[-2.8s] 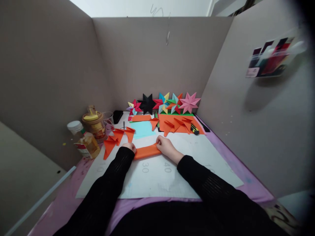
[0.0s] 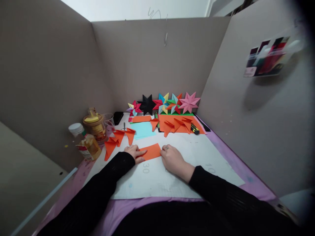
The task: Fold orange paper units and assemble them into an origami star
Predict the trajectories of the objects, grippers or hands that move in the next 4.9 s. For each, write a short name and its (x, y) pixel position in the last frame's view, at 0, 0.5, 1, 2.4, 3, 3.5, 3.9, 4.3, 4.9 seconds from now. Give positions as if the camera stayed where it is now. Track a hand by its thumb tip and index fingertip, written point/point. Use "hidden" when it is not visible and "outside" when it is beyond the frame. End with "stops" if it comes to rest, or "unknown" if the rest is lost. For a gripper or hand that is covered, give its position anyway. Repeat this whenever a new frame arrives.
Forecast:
orange paper sheet: (149, 152) (148, 152) (148, 153) (141, 150) (142, 145) (144, 148) stops
left hand: (144, 159)/(145, 151) (141, 170)/(142, 163) (138, 165)/(133, 168) (135, 154)/(132, 153) (136, 149)/(132, 149) (136, 154)/(137, 147) (138, 158)/(143, 159) (139, 159)/(144, 159) (142, 163)/(147, 163)
right hand: (163, 157)/(161, 157) (150, 169)/(147, 161) (165, 152)/(167, 155) (158, 150)/(152, 147) (153, 154)/(147, 152) (153, 155)/(149, 155) (154, 156)/(151, 158) (155, 154)/(153, 156) (155, 149)/(155, 151)

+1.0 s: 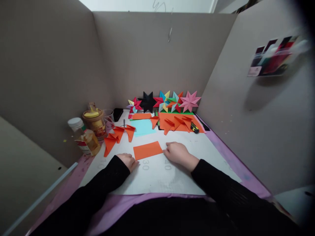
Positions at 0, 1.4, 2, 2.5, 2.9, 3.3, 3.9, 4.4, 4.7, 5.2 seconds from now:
orange paper sheet: (148, 150) (141, 147) (142, 142) (143, 146) stops
left hand: (138, 162)/(132, 165) (135, 151)/(132, 150) (136, 146)/(132, 146) (135, 151)/(136, 144) (137, 155)/(142, 156) (138, 156)/(143, 156) (141, 160)/(146, 160) (141, 156)/(146, 154) (144, 156)/(150, 154) (146, 156)/(149, 156)
right hand: (164, 150)/(167, 153) (158, 148)/(152, 145) (153, 151)/(147, 149) (153, 153)/(148, 152) (154, 154)/(151, 155) (155, 151)/(153, 153) (154, 147)/(155, 149) (150, 143)/(151, 146) stops

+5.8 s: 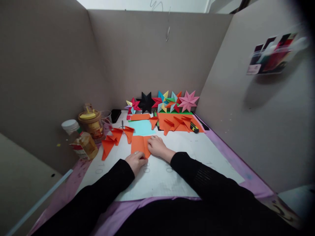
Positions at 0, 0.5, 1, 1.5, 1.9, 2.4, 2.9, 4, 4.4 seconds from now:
left hand: (145, 161)/(147, 163) (141, 163)/(147, 162) (143, 163)/(147, 162) (140, 159)/(145, 157) (125, 141)/(124, 137) (140, 156)/(146, 156) (142, 156)/(145, 152) (143, 162)/(149, 160) (144, 162)/(150, 161)
right hand: (149, 144)/(148, 145) (150, 144)/(149, 143) (156, 154)/(152, 155) (153, 156)/(146, 154) (153, 157)/(146, 157) (154, 157)/(147, 158) (149, 150)/(148, 147) (148, 143)/(148, 146) (148, 144)/(148, 146)

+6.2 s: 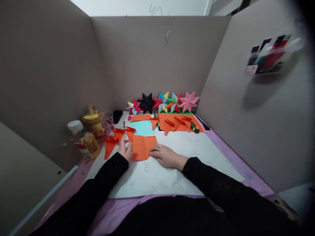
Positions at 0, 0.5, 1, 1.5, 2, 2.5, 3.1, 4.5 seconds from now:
orange paper sheet: (144, 147) (151, 146) (151, 145) (152, 147) (153, 147) (149, 146) (142, 147) (144, 148)
right hand: (156, 156)/(148, 155) (160, 154)/(152, 158) (152, 151)/(145, 149) (151, 139)/(145, 135) (164, 142)/(159, 138) (155, 153)/(147, 150) (157, 159)/(148, 159) (156, 165)/(147, 163)

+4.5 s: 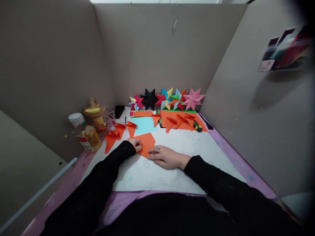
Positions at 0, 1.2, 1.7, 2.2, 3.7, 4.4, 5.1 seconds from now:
left hand: (141, 147)/(140, 148) (142, 146)/(141, 147) (141, 146)/(140, 147) (141, 146)/(140, 147) (137, 160)/(137, 145) (143, 168)/(148, 158) (143, 147)/(141, 147)
right hand: (155, 161)/(147, 159) (151, 172)/(143, 152) (154, 173)/(144, 157) (155, 173)/(144, 159) (155, 175)/(144, 159) (155, 165)/(147, 157) (155, 166)/(147, 156)

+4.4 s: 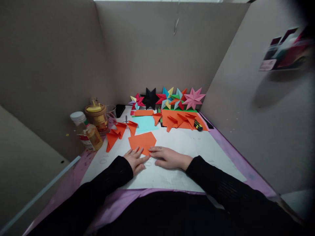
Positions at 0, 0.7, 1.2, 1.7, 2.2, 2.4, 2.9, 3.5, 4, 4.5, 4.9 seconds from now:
left hand: (144, 167)/(149, 157) (144, 146)/(142, 146) (143, 145)/(142, 146) (143, 146)/(142, 147) (143, 147)/(142, 146) (142, 147)/(142, 145) (141, 146)/(142, 144) (142, 143)/(141, 140) (140, 168)/(138, 151) (144, 169)/(144, 154) (138, 158)/(132, 148)
right hand: (157, 164)/(149, 156) (157, 164)/(148, 155) (156, 164)/(149, 158) (157, 165)/(148, 153) (158, 165)/(148, 155) (157, 164)/(149, 159) (157, 166)/(148, 157) (154, 171)/(148, 157) (154, 171)/(146, 156) (153, 172)/(146, 156) (153, 167)/(147, 155)

